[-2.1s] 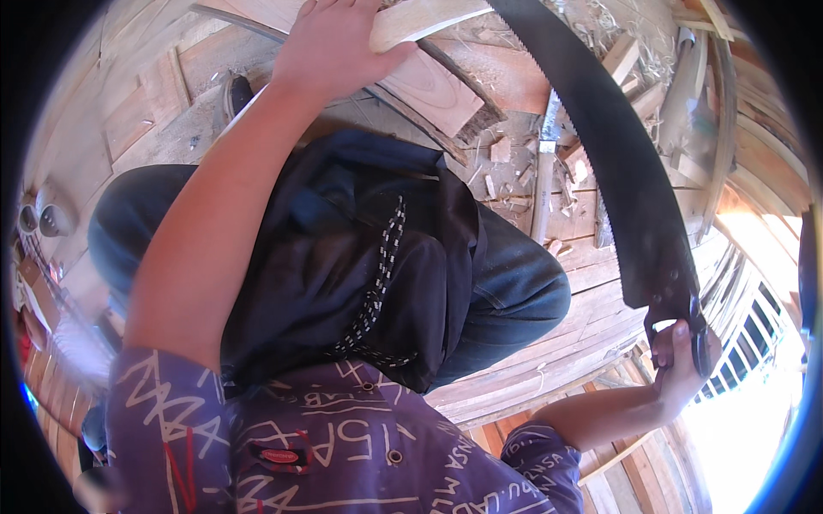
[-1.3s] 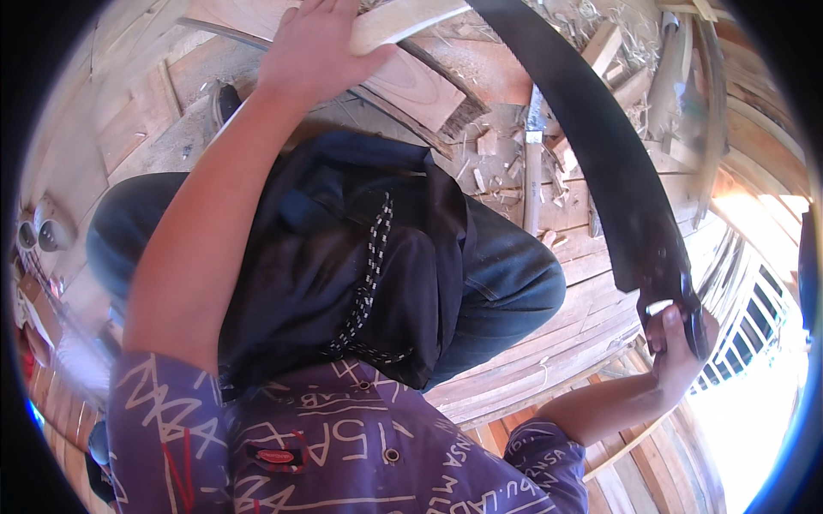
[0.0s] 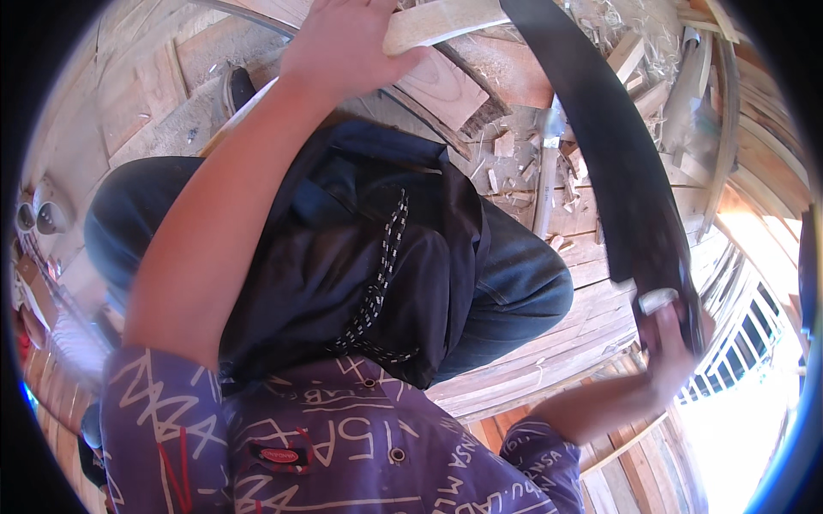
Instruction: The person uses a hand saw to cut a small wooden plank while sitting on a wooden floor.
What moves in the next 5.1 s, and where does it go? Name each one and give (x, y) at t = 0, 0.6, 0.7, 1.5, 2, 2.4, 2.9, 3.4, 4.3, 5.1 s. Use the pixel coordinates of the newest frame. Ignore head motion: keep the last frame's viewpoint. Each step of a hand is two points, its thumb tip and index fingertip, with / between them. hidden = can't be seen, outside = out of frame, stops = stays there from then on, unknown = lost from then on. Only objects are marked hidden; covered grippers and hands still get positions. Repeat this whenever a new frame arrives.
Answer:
wide hand saw with dark handle: (615, 144) (630, 179) (626, 161) (611, 133) (619, 179) (597, 106) (631, 175) (618, 122) (611, 122) (601, 99)
long pale wooden plank: (401, 31) (394, 20) (392, 16) (402, 29) (390, 25) (391, 22) (390, 23) (402, 27) (393, 32) (396, 37)
left hand: (411, 45)/(383, 5) (408, 37)/outside (403, 33)/outside (412, 46)/(384, 3) (408, 41)/(377, 1) stops
right hand: (664, 294)/(661, 320) (674, 357)/(671, 361) (674, 334)/(670, 343) (667, 287)/(668, 300) (654, 357)/(650, 365) (650, 214)/(657, 242) (682, 351)/(668, 369) (687, 242)/(681, 262) (672, 263)/(665, 275) (654, 196)/(655, 217)

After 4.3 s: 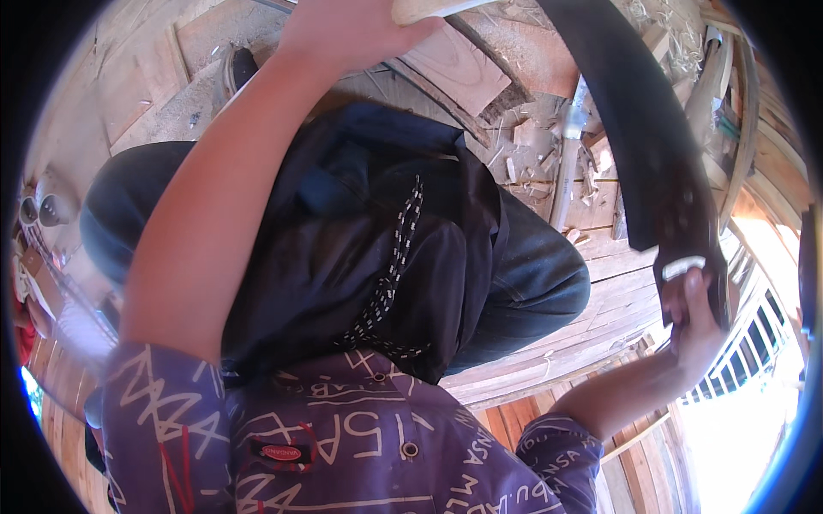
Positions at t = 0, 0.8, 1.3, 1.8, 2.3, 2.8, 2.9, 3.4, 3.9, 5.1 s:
wide hand saw with dark handle: (639, 116) (630, 90) (666, 177) (671, 175) (638, 127) (667, 179) (663, 179) (666, 157) (643, 123) (668, 178)
left hand: (425, 13)/outside (426, 7)/outside (425, 13)/outside (430, 12)/outside (425, 17)/outside (424, 17)/outside (424, 16)/outside outside (421, 12)/outside (427, 13)/outside
right hand: (695, 269)/(686, 280) (681, 197)/(680, 219) (705, 368)/(694, 347) (703, 347)/(691, 346) (681, 237)/(675, 257) (703, 380)/(694, 379) (704, 376)/(692, 371) (710, 315)/(697, 331) (682, 228)/(685, 252) (711, 378)/(704, 368)

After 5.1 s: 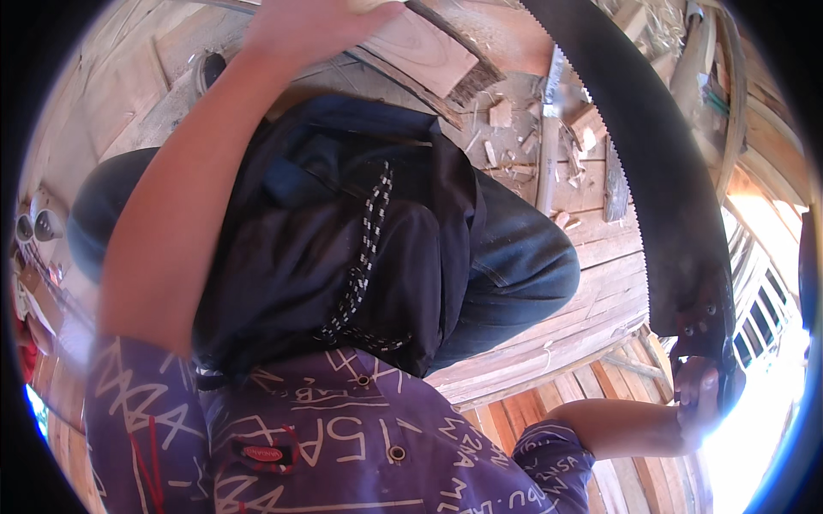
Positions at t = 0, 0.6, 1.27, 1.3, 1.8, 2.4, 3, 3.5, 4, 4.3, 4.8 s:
wide hand saw with dark handle: (656, 154) (654, 149) (653, 148) (653, 150) (638, 106) (649, 110) (618, 77) (655, 150) (661, 175) (627, 107) (648, 147)
long pale wooden plank: (366, 4) (375, 8) outside outside outside outside (374, 0) (374, 3) (376, 4) (392, 3) (380, 6)
right hand: (714, 364)/(706, 353) (713, 382)/(712, 355) (711, 381)/(691, 386) (712, 381)/(690, 386) (713, 304)/(704, 307) (730, 283)/(715, 308) (701, 251)/(695, 257) (721, 385)/(720, 372) (716, 366)/(700, 367) (706, 299)/(699, 283) (704, 369)/(698, 355)

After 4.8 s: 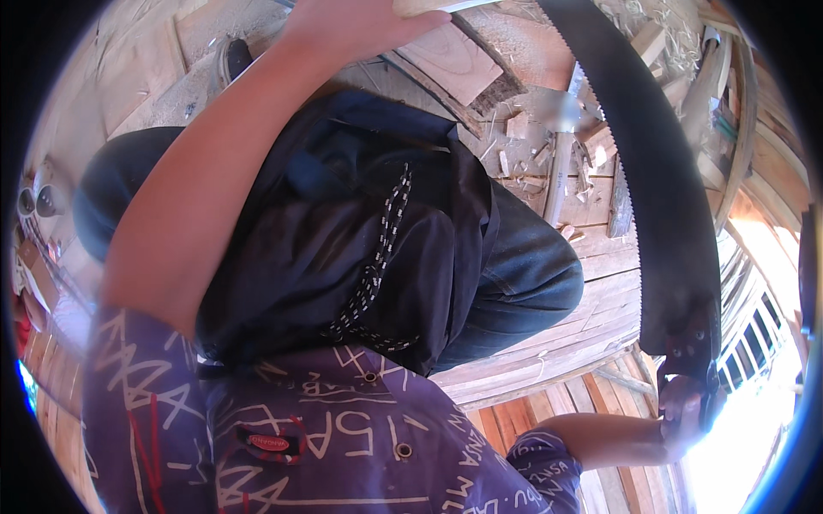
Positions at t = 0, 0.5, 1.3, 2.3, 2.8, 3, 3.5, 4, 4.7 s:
wide hand saw with dark handle: (657, 167) (657, 177) (654, 171) (640, 170) (638, 208) (681, 187) (679, 217) (656, 152) (672, 137)
narrow pull saw with straight wooden handle: (566, 126) (566, 126) (566, 126) (566, 126) (566, 126) (566, 126) (566, 126) (566, 126) (628, 155)
right hand: (696, 383)/(691, 369) (688, 411)/(691, 381) (684, 376)/(684, 375) (671, 386)/(668, 367) (666, 397)/(655, 394) (676, 401)/(657, 405) (649, 216)/(640, 235) (579, 196)/(591, 203) (585, 214)/(585, 205)

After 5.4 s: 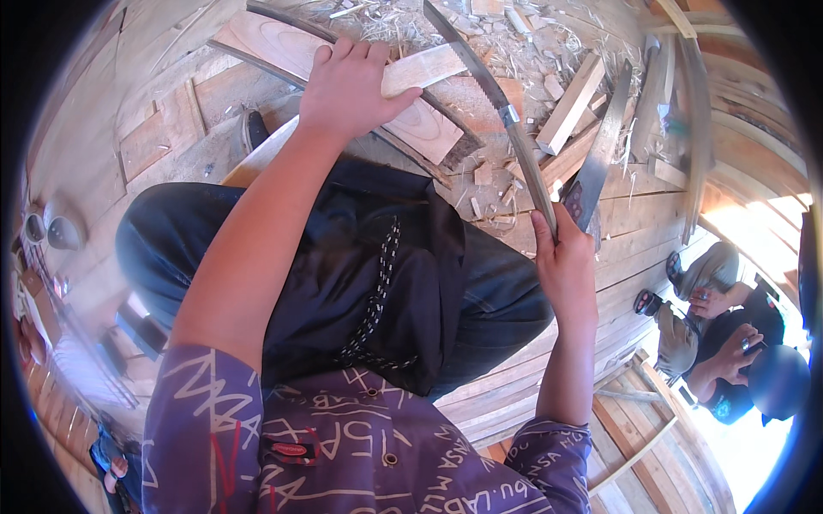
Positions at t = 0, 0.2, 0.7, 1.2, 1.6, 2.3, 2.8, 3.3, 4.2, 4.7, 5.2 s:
narrow pull saw with straight wooden handle: (509, 116) (507, 96) (488, 110) (495, 92) (503, 120) (498, 104) (495, 101) (494, 111) (499, 98) (492, 115) (496, 115)
long pale wooden plank: (396, 78) (394, 72) (386, 65) (385, 65) stops
left hand: (411, 89)/(375, 60) (412, 83)/(374, 55) (404, 75)/(366, 48) (403, 75)/(365, 48) (400, 74)/(363, 48) stops
right hand: (535, 213)/(542, 216) (537, 194)/(541, 196) (517, 184)/(522, 181) (520, 178)/(525, 172) (522, 190)/(528, 185) (519, 179)/(525, 176) (516, 178)/(521, 170) (509, 180)/(513, 175) (512, 167)/(517, 166) (510, 188)/(514, 181) (509, 186)/(515, 183)

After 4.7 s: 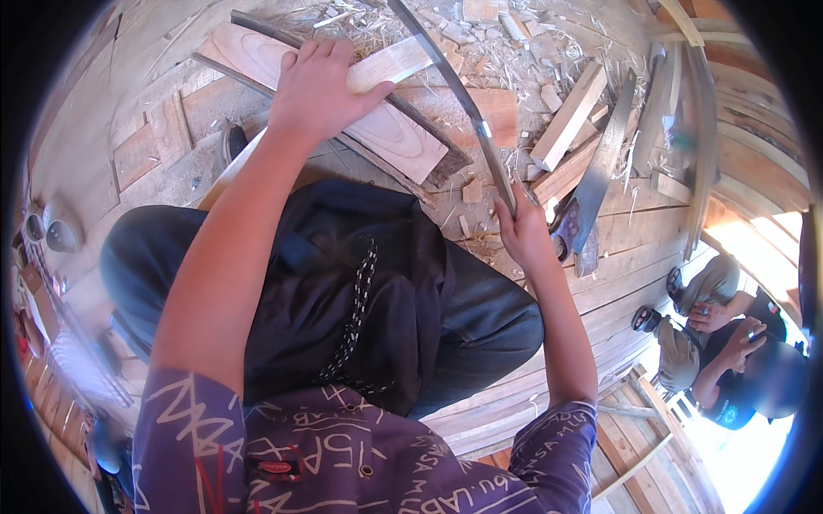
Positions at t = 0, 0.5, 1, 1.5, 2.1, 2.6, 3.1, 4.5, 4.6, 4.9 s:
narrow pull saw with straight wooden handle: (482, 128) (487, 128) (485, 125) (488, 111) (481, 129) (490, 150) (496, 149) (493, 158) (499, 155) (503, 171)
right hand: (500, 205)/(505, 198) (500, 203)/(506, 200) (498, 205)/(505, 202) (477, 127)/(485, 121) (473, 144)/(484, 139) (475, 153)/(485, 149) (477, 154)/(488, 147) (477, 156)/(487, 152) (479, 158)/(489, 154) (483, 167)/(492, 162)

